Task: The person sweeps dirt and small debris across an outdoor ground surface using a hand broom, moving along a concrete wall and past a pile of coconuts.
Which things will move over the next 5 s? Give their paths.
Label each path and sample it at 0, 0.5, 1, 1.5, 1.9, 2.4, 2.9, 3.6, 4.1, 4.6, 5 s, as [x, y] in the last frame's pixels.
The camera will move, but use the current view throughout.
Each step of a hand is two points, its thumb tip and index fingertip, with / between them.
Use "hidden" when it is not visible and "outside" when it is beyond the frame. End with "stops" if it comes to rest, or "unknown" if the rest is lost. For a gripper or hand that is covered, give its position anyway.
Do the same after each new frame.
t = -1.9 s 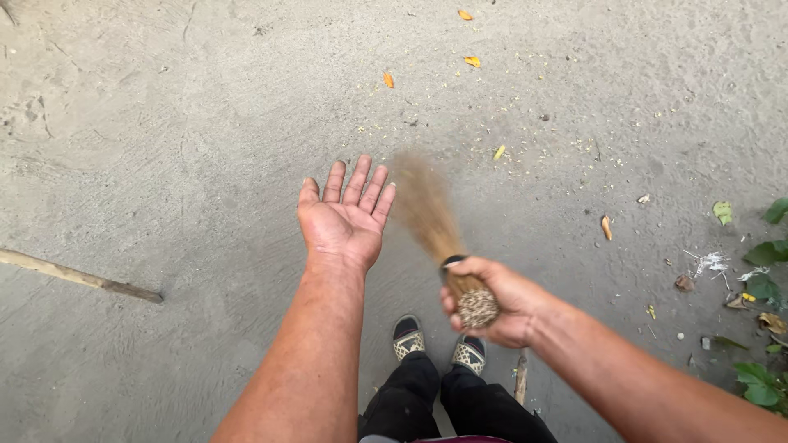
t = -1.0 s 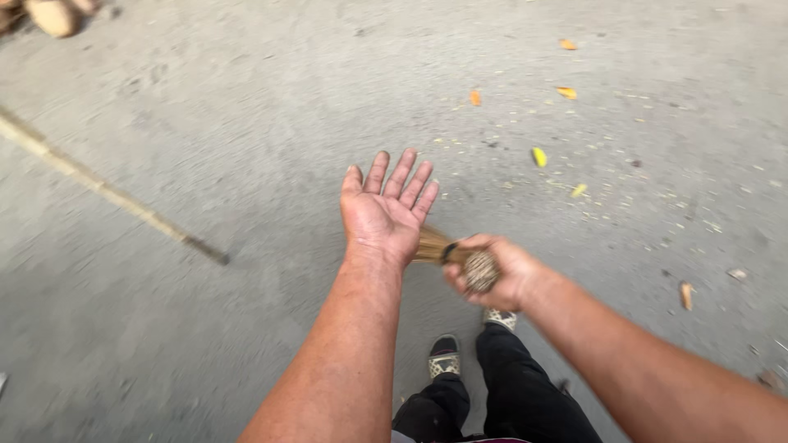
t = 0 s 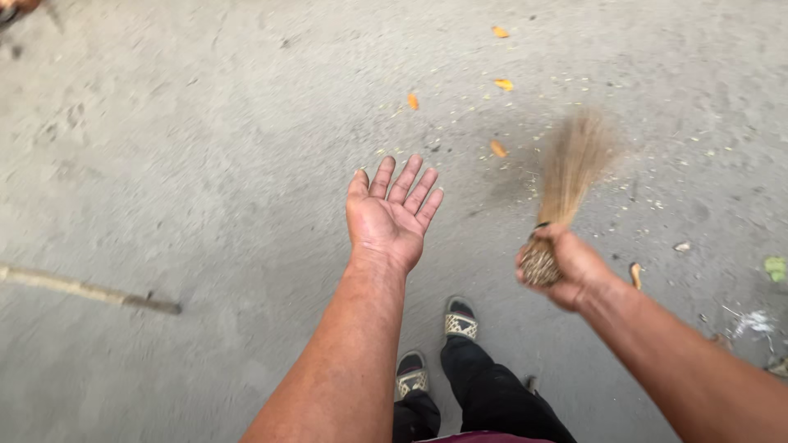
stick hand broom: [558, 207] [631, 199] [533, 195] [551, 178] [548, 160] [336, 202] [312, 160] [327, 117] [395, 90] [520, 51] [518, 66]
left hand: [359, 174]/[390, 160] [427, 129]/[455, 121] [409, 121]/[436, 114] [404, 121]/[431, 113] [310, 132]/[344, 119] [190, 100]/[233, 87] [163, 89]/[208, 77] [172, 67]/[218, 59] [211, 29]/[251, 27] outside outside
right hand: [538, 232]/[534, 236] [632, 206]/[627, 211] [574, 198]/[559, 203] [584, 188]/[570, 195] [521, 180]/[521, 184] [365, 190]/[362, 199] [322, 178]/[324, 186] [338, 129]/[332, 140] [388, 117]/[385, 127] [506, 71]/[502, 80] [564, 60]/[548, 70]

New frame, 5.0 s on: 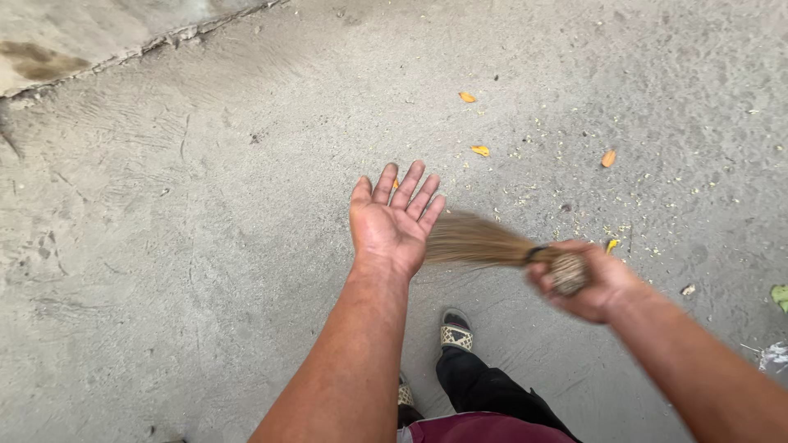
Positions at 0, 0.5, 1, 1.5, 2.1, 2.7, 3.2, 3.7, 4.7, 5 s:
stick hand broom: [507, 250] [464, 228] [460, 185] [359, 187] [298, 183] [398, 139] [435, 131] [486, 115] [390, 107] [401, 62]
left hand: [363, 182]/[394, 168] [335, 171]/[367, 156] [263, 130]/[301, 120] [165, 131]/[207, 125] [169, 124]/[209, 126] [247, 93]/[275, 98] [320, 56]/[346, 63] [351, 48]/[374, 56] [286, 2]/[314, 14] outside/[261, 8]
right hand: [556, 249]/[539, 253] [483, 242]/[475, 248] [444, 219]/[445, 224] [381, 189]/[380, 193] [320, 176]/[317, 184] [427, 131]/[419, 140] [459, 135]/[447, 145] [502, 130]/[490, 137] [421, 107]/[413, 113] [382, 86]/[383, 95]

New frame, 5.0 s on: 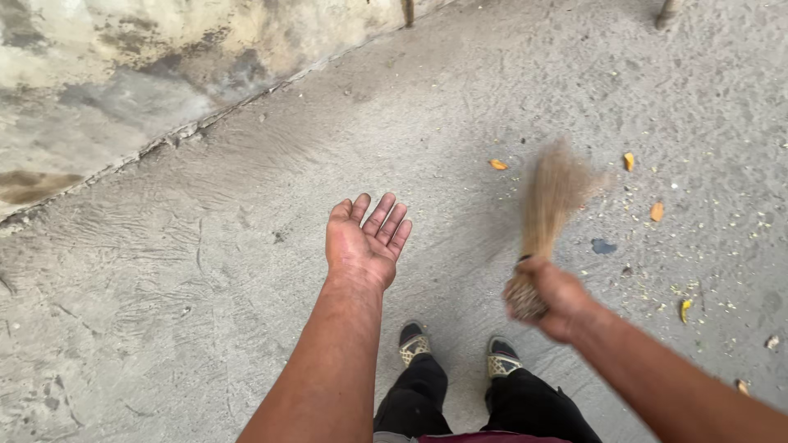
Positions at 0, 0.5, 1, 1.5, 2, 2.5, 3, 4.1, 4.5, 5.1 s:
stick hand broom: [538, 234] [419, 250] [325, 277] [378, 225] [463, 170] [528, 144] [556, 145] [419, 79] [339, 97] [320, 76]
left hand: [346, 206]/[368, 196] [266, 204]/[294, 195] [236, 203]/[265, 193] [237, 206]/[265, 195] [267, 157]/[292, 152] [383, 87]/[402, 91] [443, 49]/[457, 59] outside/[310, 7] [244, 2]/[271, 11] outside/[261, 8]
right hand: [519, 265]/[517, 269] [446, 257]/[441, 261] [347, 277]/[340, 286] [377, 249]/[374, 258] [458, 180]/[452, 188] [552, 147]/[546, 156] [600, 146]/[587, 154] [403, 96]/[404, 110] [360, 102]/[359, 105] [340, 73]/[331, 85]

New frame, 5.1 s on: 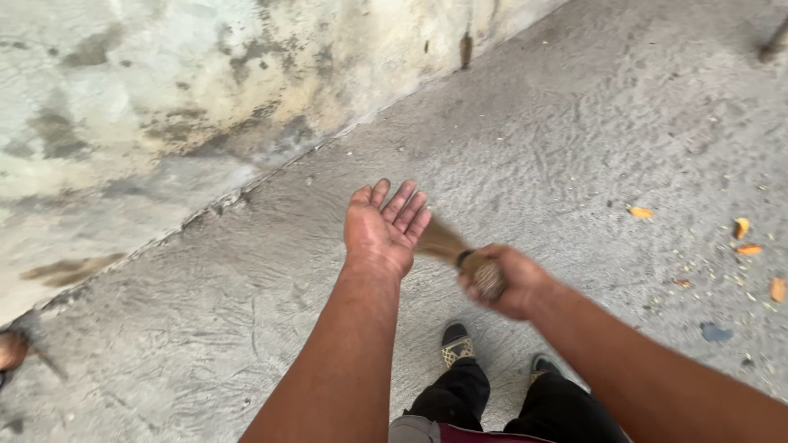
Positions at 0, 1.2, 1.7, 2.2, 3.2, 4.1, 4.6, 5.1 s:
stick hand broom: [453, 251] [637, 203] [629, 178] [597, 135] [386, 117] [465, 41] [566, 19] [548, 49]
left hand: [364, 192]/[388, 183] [558, 114]/[566, 117] [545, 99]/[550, 103] [452, 67]/[467, 72] [305, 40]/[328, 42] outside outside outside
right hand: [483, 252]/[467, 261] [688, 211]/[660, 218] [648, 202]/[628, 209] [583, 154]/[574, 170] [407, 119]/[397, 131] [464, 42]/[454, 53] [565, 21]/[556, 35] [589, 45]/[572, 55]

